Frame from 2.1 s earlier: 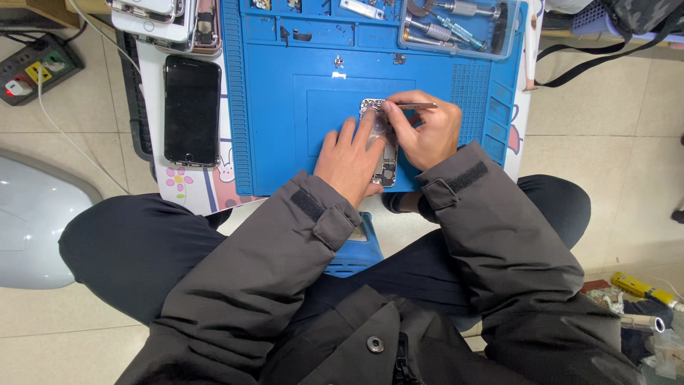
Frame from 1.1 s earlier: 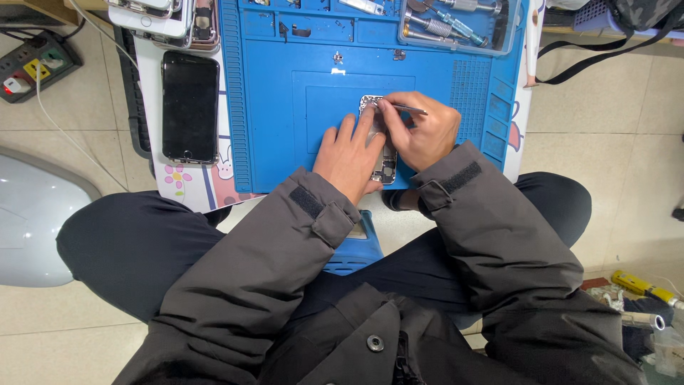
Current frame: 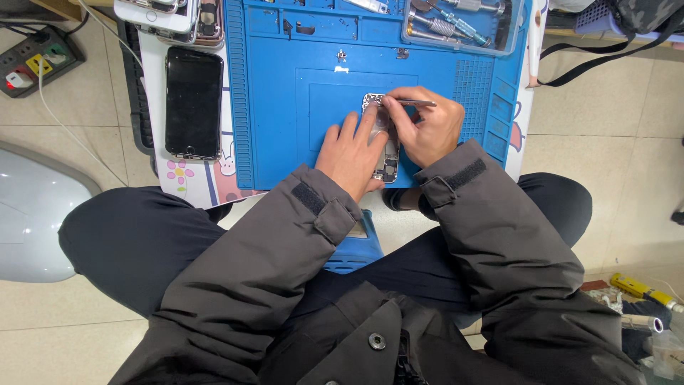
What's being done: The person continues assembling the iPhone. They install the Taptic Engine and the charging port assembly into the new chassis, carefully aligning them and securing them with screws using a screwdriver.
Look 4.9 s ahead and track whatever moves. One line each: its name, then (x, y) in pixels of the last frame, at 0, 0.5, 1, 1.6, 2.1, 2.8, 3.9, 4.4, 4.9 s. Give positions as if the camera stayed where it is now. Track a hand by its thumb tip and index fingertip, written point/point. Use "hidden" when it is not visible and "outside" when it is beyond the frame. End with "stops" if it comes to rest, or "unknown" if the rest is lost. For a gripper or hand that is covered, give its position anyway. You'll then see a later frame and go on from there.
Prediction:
curved metal tweezers: (408, 103) (411, 99) (409, 103) (411, 102) (435, 92) (432, 98) (429, 111) stops
left hand: (379, 186)/(383, 136) (380, 187)/(383, 136) (379, 187)/(383, 135) (379, 186)/(383, 136) (367, 116)/(364, 94) (373, 113)/(374, 112) (369, 103)/(368, 103) stops
right hand: (389, 93)/(387, 96) (394, 92)/(390, 95) (389, 95)/(388, 97) (390, 94)/(388, 96) (411, 85)/(406, 92) (405, 95)/(399, 104) (396, 104)/(396, 104) stops

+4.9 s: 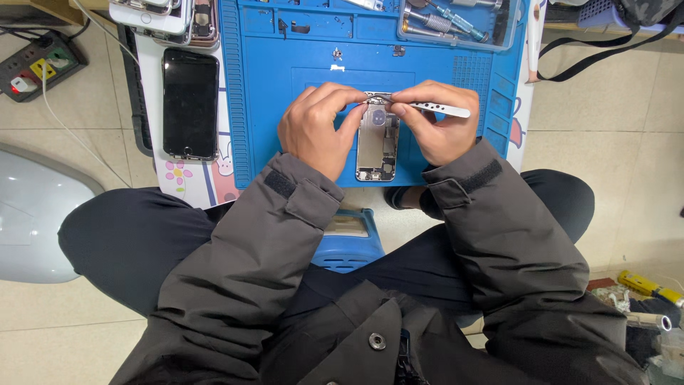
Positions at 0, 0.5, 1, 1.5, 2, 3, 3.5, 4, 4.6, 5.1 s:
curved metal tweezers: (421, 105) (418, 100) (421, 91) (382, 62) (363, 58) (365, 67) (415, 85) (423, 126) stops
left hand: (361, 101)/(365, 99) (362, 104)/(367, 96) (362, 114)/(360, 99) (366, 149)/(359, 120) (366, 150)/(360, 115) (367, 151)/(361, 114) (372, 150)/(366, 105) (384, 143)/(367, 99) stops
right hand: (393, 98)/(392, 98) (396, 95)/(395, 91) (402, 86)/(398, 83) (385, 65)/(381, 56) (372, 62)/(368, 49) (369, 65)/(367, 52) (407, 78)/(404, 67) (426, 127)/(417, 118) (468, 56)/(463, 57) (471, 14)/(478, 3)

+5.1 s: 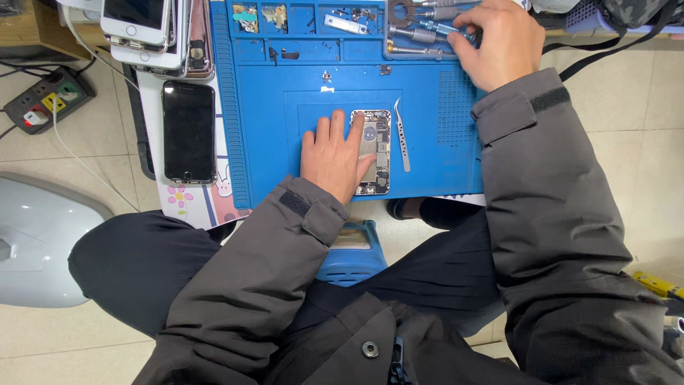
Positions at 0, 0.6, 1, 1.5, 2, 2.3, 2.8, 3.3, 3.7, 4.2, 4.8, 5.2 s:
blue precision screwdriver: (447, 30) (466, 33) (437, 66) (394, 87) (387, 94) (388, 93) (387, 95) (386, 94) (382, 101) (370, 93) stops
right hand: (451, 32)/(458, 22) (463, 30)/(469, 21) (418, 73)/(426, 64) (379, 94)/(380, 92) (373, 99)/(374, 93) (374, 99)/(375, 95) (371, 100)/(374, 97) (371, 102)/(374, 98) (366, 104)/(377, 85) (363, 85)/(367, 81) (367, 85)/(372, 83) (369, 92)/(364, 81)

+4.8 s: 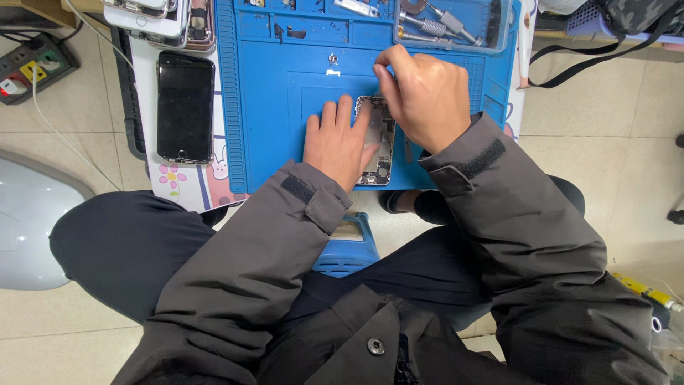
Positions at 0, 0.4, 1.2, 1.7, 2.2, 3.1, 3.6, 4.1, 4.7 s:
blue precision screwdriver: (388, 75) (385, 78) (396, 85) (397, 87) (399, 86) (397, 88) (406, 82) (413, 70) (415, 69)
left hand: (377, 146)/(364, 104) (377, 146)/(364, 105) (377, 146)/(366, 106) (377, 146)/(367, 105) (377, 146)/(367, 105) (377, 147)/(367, 105) (377, 146)/(367, 105) (382, 143)/(367, 96) (387, 123)/(366, 82)
right hand: (379, 68)/(384, 66) (381, 75)/(376, 63) (376, 78)/(381, 67) (384, 82)/(381, 67) (384, 89)/(386, 73) (382, 96)/(388, 77) (395, 88)/(395, 72) (392, 71)/(405, 60) (394, 69)/(407, 59)

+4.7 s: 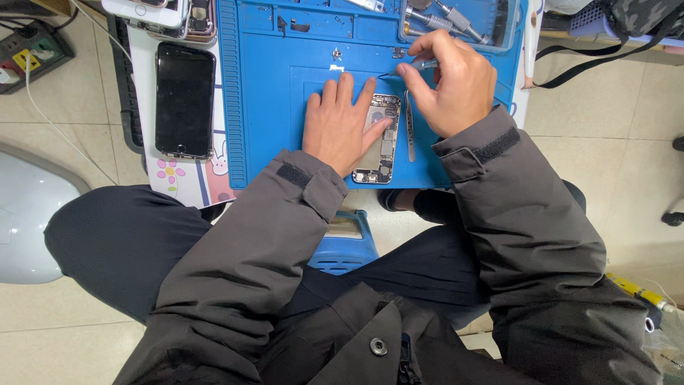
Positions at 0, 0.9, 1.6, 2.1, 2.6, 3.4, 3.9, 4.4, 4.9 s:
curved metal tweezers: (409, 126) (409, 126) (409, 126) (409, 126) (409, 126) (409, 126) (409, 126) (428, 118) (466, 94)
blue precision screwdriver: (421, 66) (422, 69) (425, 67) (426, 72) (495, 18) (463, 15) stops
left hand: (390, 120)/(370, 78) (387, 121)/(369, 78) (378, 117)/(367, 86) (373, 96)/(372, 89) (382, 97)/(384, 89) (390, 103)/(390, 101) (389, 103)/(387, 103) (387, 110)/(384, 114) (392, 119)/(396, 121)
right hand: (399, 65)/(413, 56) (400, 67)/(409, 63) (411, 57)/(419, 55) (411, 61)/(421, 61) (475, 14)/outside (460, 16)/(463, 8) (440, 52)/(438, 55) (417, 124)/(432, 126) (434, 99)/(430, 100)

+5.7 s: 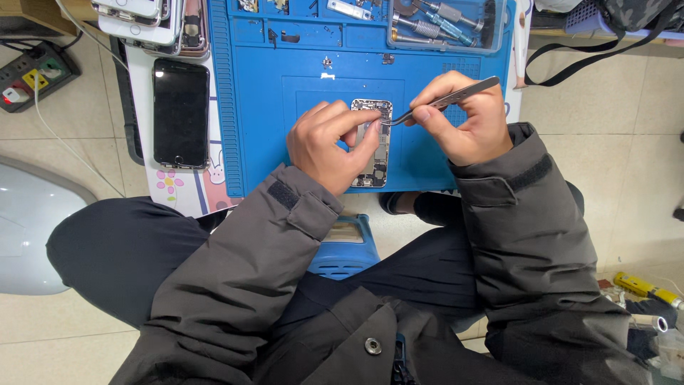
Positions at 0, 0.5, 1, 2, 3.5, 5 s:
curved metal tweezers: (445, 102) (443, 110) (439, 113) (433, 114) (386, 62) (396, 82)
left hand: (373, 120)/(379, 117) (375, 120)/(380, 118) (375, 120)/(379, 118) (376, 120)/(378, 116) (362, 148)/(355, 113) (364, 148)/(355, 111)
right hand: (415, 108)/(412, 104) (411, 122)/(411, 113) (407, 122)/(406, 120) (405, 123)/(406, 114) (371, 63)/(371, 55) (382, 83)/(381, 76)

